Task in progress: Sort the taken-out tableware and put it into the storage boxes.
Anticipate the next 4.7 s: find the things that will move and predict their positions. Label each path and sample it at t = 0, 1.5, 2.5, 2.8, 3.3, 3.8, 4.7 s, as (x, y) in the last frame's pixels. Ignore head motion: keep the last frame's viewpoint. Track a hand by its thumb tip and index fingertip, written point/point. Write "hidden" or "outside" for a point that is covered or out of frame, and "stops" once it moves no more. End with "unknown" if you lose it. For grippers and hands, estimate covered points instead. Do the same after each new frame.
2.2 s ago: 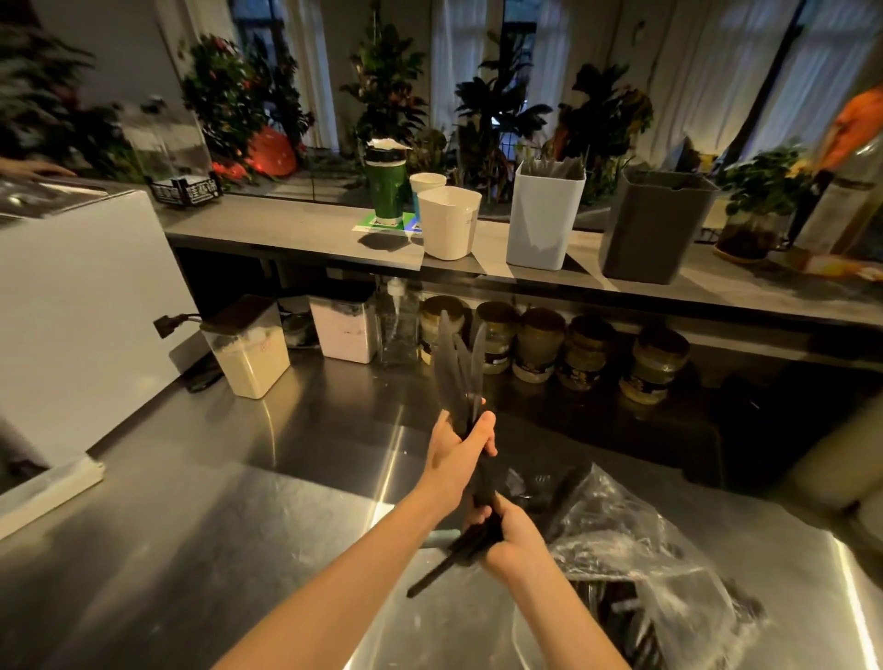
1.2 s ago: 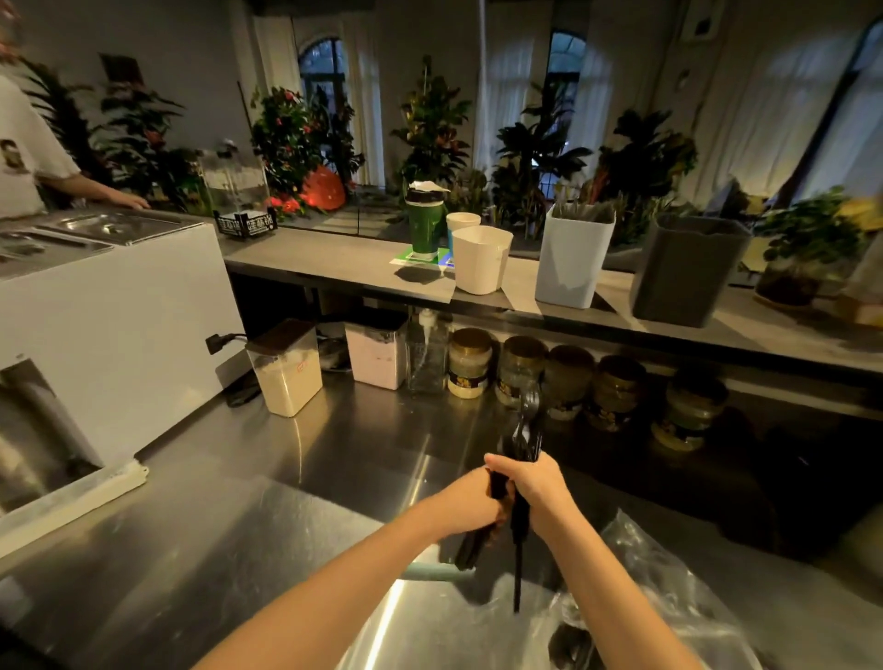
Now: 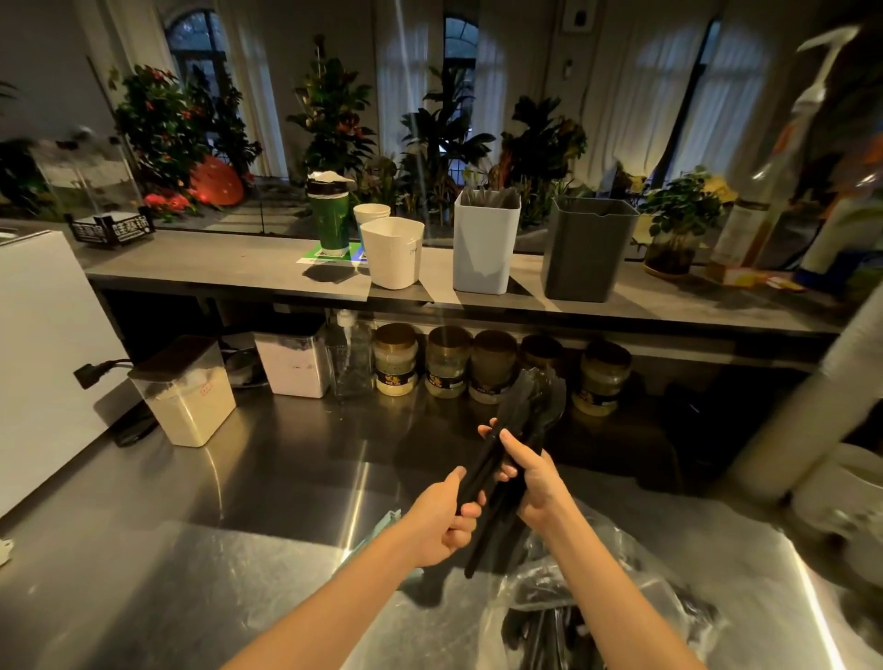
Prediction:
bunch of black plastic knives: (498, 442) (494, 136) (482, 167) (476, 185) (482, 196) (491, 197) (491, 197)
bunch of black plastic forks: (519, 467) (518, 118) (502, 165) (502, 178) (510, 139) (535, 170) (532, 383)
left hand: (460, 472)/(478, 505) (492, 110)/(501, 109) (478, 147)/(476, 163) (475, 178)/(467, 186) (493, 176)/(492, 172) (491, 159)/(490, 176) (490, 398)/(500, 398)
right hand: (498, 433)/(479, 434) (487, 128)/(490, 121) (481, 164)/(483, 163) (482, 173)/(488, 171) (493, 128)/(496, 125) (523, 147)/(513, 153) (504, 377)/(498, 369)

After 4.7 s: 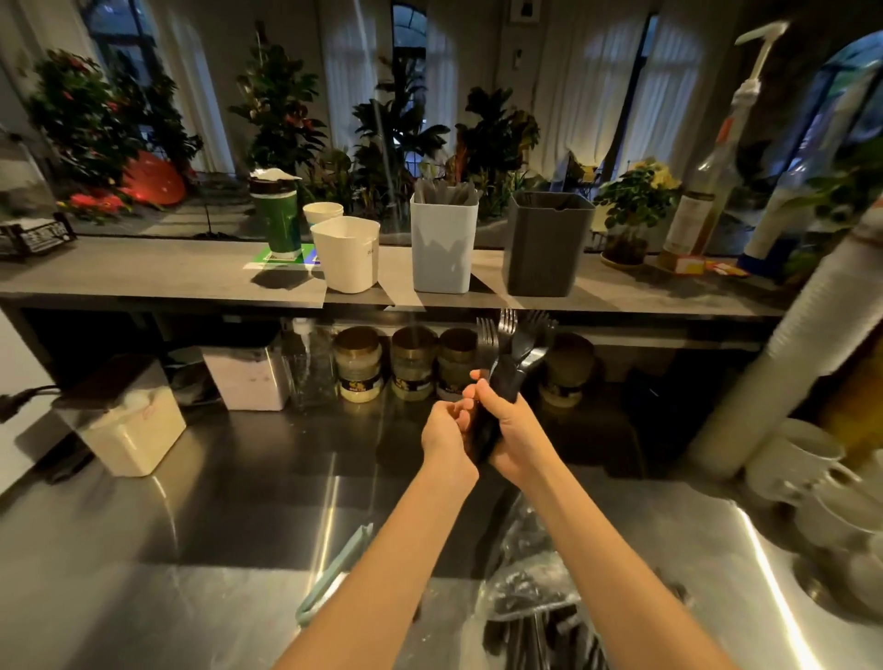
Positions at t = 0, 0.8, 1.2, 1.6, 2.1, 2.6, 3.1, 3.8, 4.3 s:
bunch of black plastic forks: (499, 390) (481, 429) (496, 396) (515, 344) (572, 194) (556, 125) (535, 208) stops
left hand: (458, 405)/(468, 407) (494, 377)/(499, 381) (528, 357)/(458, 304) (535, 309)/(501, 278) (588, 172)/(572, 182) (561, 121)/(552, 120) (531, 182)/(509, 179) (530, 280)/(534, 295) (561, 602)/(555, 644)
right hand: (471, 385)/(464, 376) (447, 459)/(455, 465) (477, 414)/(487, 393) (501, 359)/(495, 346) (559, 205)/(554, 198) (544, 146)/(536, 134) (533, 192)/(546, 170) (574, 320)/(565, 322) (584, 578)/(577, 606)

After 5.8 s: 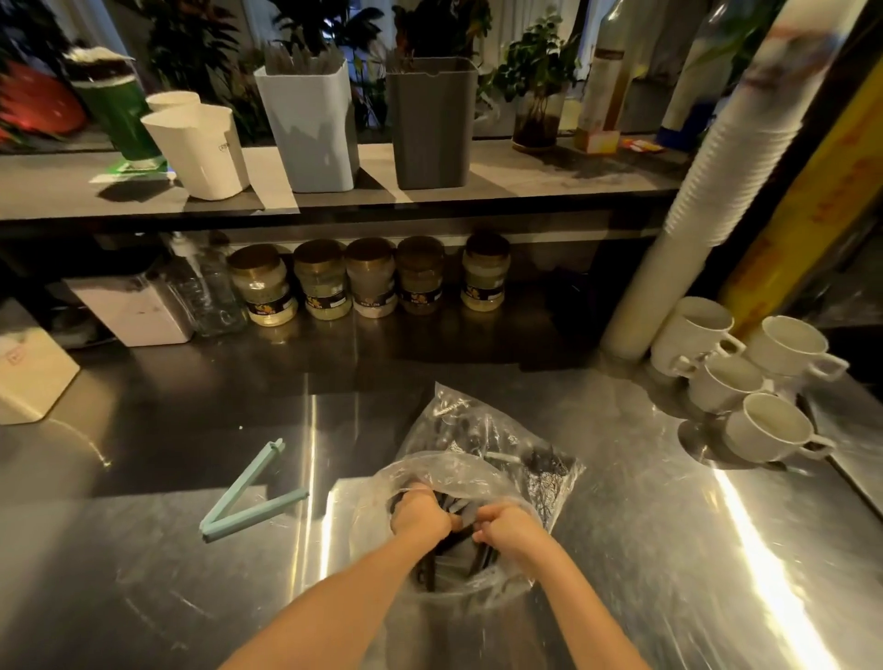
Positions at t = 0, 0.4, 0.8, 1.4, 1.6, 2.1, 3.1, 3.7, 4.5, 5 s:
clear plastic cutlery bag: (472, 490) (467, 501) (456, 512) (441, 516) (436, 516) (402, 529) stops
large bunch of black plastic cutlery, mostly forks: (444, 532) (437, 529) (418, 527) (370, 517) (362, 507) (365, 387) (423, 384) (430, 392) (441, 403) (456, 416)
bunch of black plastic knives: hidden hidden hidden hidden (317, 467) (311, 384) (358, 409) (376, 399) (346, 447) (382, 449)
left hand: (462, 524)/(426, 499) (456, 521)/(434, 503) (437, 533)/(442, 536) (346, 531)/(348, 542) (311, 516)/(323, 525) (327, 433)/(358, 430) (389, 390)/(413, 409) (383, 393)/(391, 388) (383, 430)/(397, 452) (400, 453)/(392, 431)
right hand: (479, 538)/(473, 533) (480, 532)/(467, 513) (450, 493)/(445, 490) (446, 429)/(441, 436) (459, 412)/(451, 431) (410, 453)/(436, 457) (389, 378)/(394, 377) (399, 392)/(398, 383) (419, 398)/(410, 397) (431, 413)/(427, 413)

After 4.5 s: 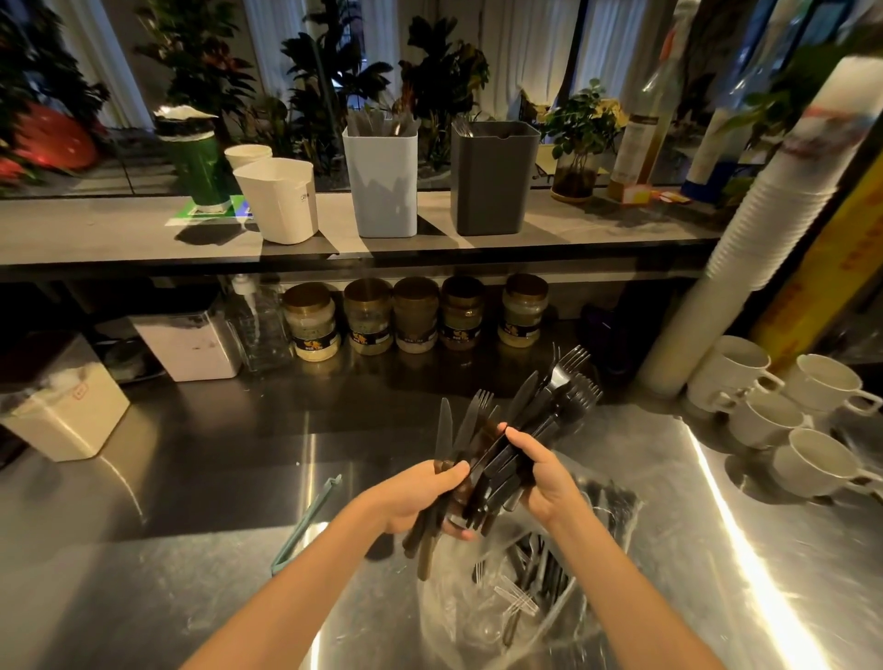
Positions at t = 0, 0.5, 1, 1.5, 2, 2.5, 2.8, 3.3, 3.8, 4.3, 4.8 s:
large bunch of black plastic cutlery, mostly forks: (527, 439) (537, 452) (566, 476) (554, 459) (550, 457) (534, 479) (536, 475) (557, 459) (537, 448) (550, 446) (609, 477)
bunch of black plastic knives: (437, 483) (466, 485) (463, 485) (481, 503) (473, 491) (484, 472) (485, 465) (464, 457) (450, 489) (462, 491) (468, 536)
left hand: (473, 467)/(488, 489) (485, 489)/(474, 467) (469, 459)/(481, 471) (520, 481)/(516, 481) (495, 466)/(507, 484) (521, 450)/(513, 467) (499, 447)/(503, 461) (470, 437)/(489, 440) (483, 449)/(489, 458) (487, 449)/(490, 467) (499, 512)/(490, 528)
right hand: (502, 434)/(495, 433) (511, 449)/(506, 449) (542, 469)/(530, 466) (518, 465)/(511, 459) (520, 456)/(503, 451) (505, 482)/(492, 483) (500, 479)/(495, 474) (518, 466)/(515, 458) (497, 437)/(482, 433) (518, 440)/(515, 434) (578, 469)/(571, 468)

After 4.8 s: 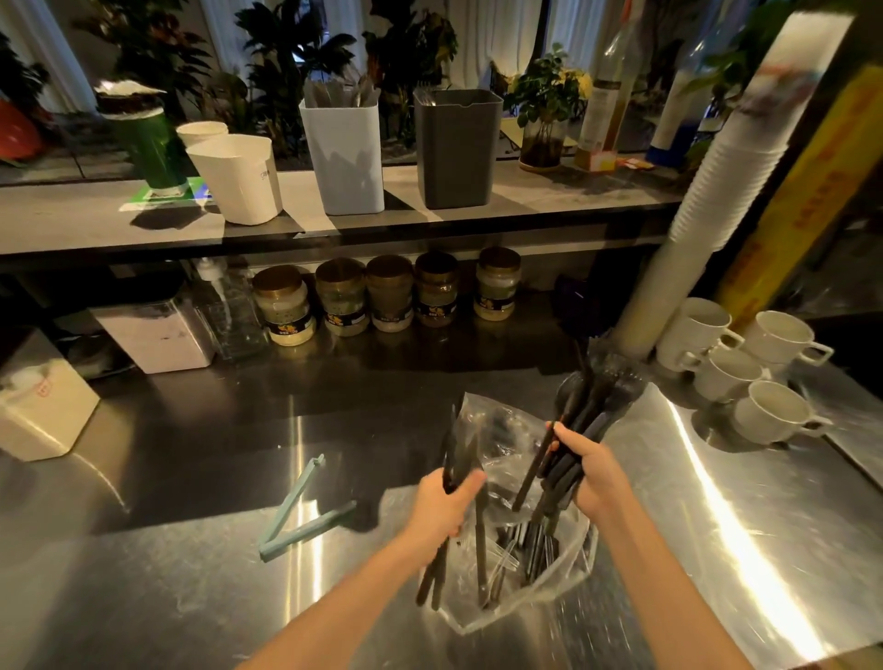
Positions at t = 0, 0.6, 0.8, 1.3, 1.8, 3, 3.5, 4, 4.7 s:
large bunch of black plastic cutlery, mostly forks: (579, 435) (577, 453) (565, 452) (536, 457) (528, 454) (502, 443) (505, 450) (515, 442) (494, 429)
bunch of black plastic knives: (448, 500) (457, 491) (440, 451) (468, 436) (450, 401) (443, 379) (447, 371) (373, 343) (433, 402)
left hand: (478, 476)/(469, 491) (471, 485)/(471, 476) (449, 424)/(456, 437) (514, 412)/(508, 412) (491, 399)/(484, 392) (477, 381)/(469, 369) (469, 392)/(467, 384) (378, 310)/(395, 318) (478, 391)/(465, 392)
right hand: (551, 430)/(544, 429) (542, 457)/(537, 449) (534, 455)/(529, 453) (500, 458)/(492, 453) (511, 467)/(472, 447) (468, 452)/(455, 444) (477, 477)/(452, 449) (493, 469)/(466, 429) (469, 454)/(453, 425)

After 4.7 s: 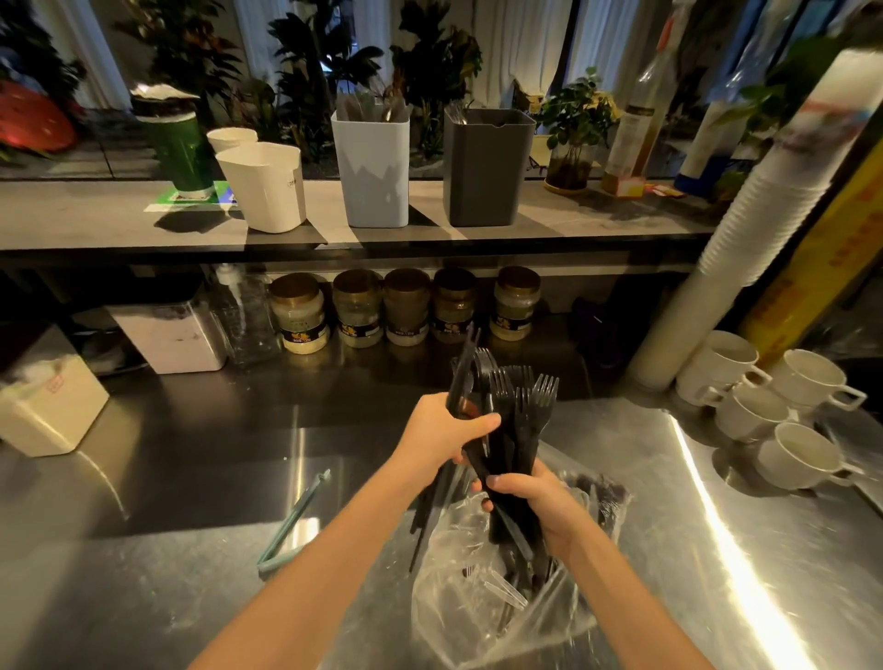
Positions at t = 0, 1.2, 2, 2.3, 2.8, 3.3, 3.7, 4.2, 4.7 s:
large bunch of black plastic cutlery, mostly forks: (513, 463) (505, 434) (480, 446) (483, 465) (488, 474) (508, 464) (501, 470) (506, 470) (508, 461)
bunch of black plastic knives: (450, 428) (420, 438) (442, 452) (442, 451) (443, 459) (456, 441) (459, 447) (446, 445) (455, 436)
left hand: (498, 420)/(483, 420) (437, 377)/(441, 403) (481, 421)/(479, 422) (487, 418)/(479, 424) (492, 419)/(483, 432) (502, 428)/(489, 425) (511, 433)/(490, 425) (477, 426)/(468, 430) (473, 421)/(473, 428)
right hand: (486, 488)/(469, 455) (511, 474)/(529, 403) (446, 498)/(506, 394) (455, 463)/(462, 439) (462, 471)/(450, 471) (482, 457)/(477, 442) (465, 463)/(473, 439) (493, 446)/(473, 451) (482, 456)/(479, 454)

